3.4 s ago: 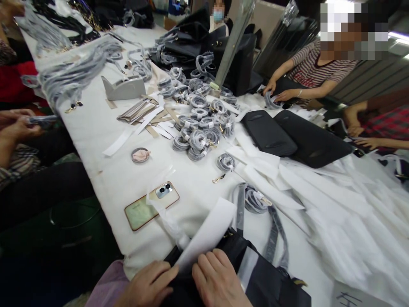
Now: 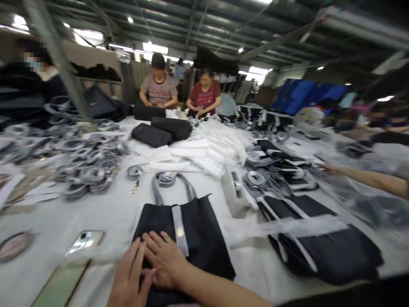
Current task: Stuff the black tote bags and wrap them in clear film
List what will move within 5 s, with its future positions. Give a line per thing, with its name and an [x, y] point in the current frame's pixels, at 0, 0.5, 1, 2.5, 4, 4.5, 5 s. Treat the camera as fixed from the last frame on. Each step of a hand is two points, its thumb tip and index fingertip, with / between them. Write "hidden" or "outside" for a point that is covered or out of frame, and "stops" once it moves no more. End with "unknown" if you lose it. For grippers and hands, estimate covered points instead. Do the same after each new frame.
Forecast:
clear film strip: [256, 230] [256, 230] [263, 236] [203, 242] [113, 253] [88, 247] [161, 247]
right hand: [145, 273]/[142, 244] [220, 256]/[216, 247] [266, 228]/[264, 236] [174, 235]/[175, 246] unknown

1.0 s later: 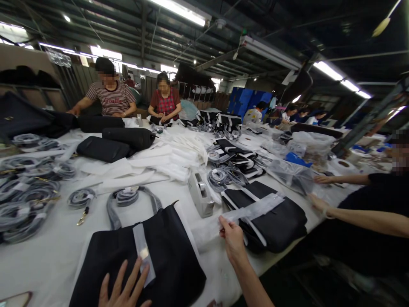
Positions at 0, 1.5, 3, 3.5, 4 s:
black tote bag: [141, 263] [135, 271] [137, 267] [144, 254] hidden
clear film strip: [220, 223] [174, 246] [64, 306] outside [121, 277]
left hand: [142, 288]/[151, 265] [146, 290]/[143, 256] [46, 297]/[53, 284] outside [155, 255]/[159, 235]
right hand: [220, 215]/[220, 223] [130, 255]/[134, 267] unknown

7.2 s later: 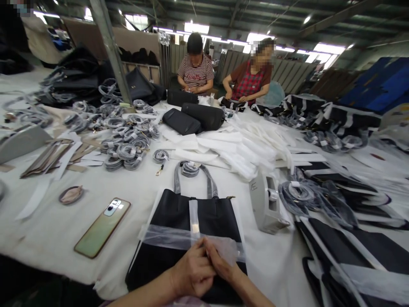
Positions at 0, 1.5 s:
left hand: [212, 275]/[220, 277] [172, 230]/[172, 237]

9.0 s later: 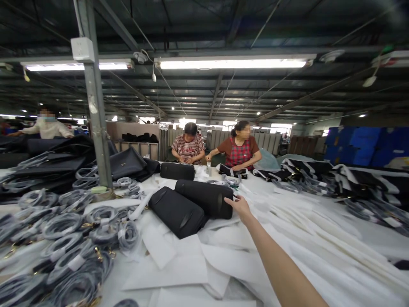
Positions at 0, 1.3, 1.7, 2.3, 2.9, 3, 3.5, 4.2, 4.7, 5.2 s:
black tote bag: [204, 198] [239, 168] hidden hidden hidden hidden hidden hidden hidden hidden

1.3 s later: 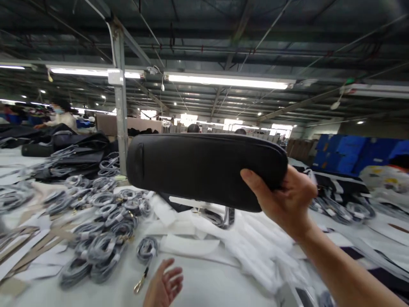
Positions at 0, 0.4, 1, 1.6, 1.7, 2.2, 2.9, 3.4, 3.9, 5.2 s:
black tote bag: [204, 171] [190, 258] outside outside outside outside outside outside outside outside

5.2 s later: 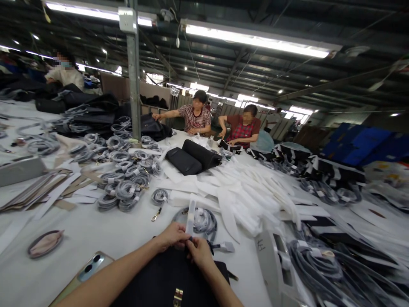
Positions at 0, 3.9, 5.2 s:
black tote bag: [176, 281] [182, 254] [201, 302]
right hand: [187, 241]/[185, 247] [194, 228]/[197, 225] unknown

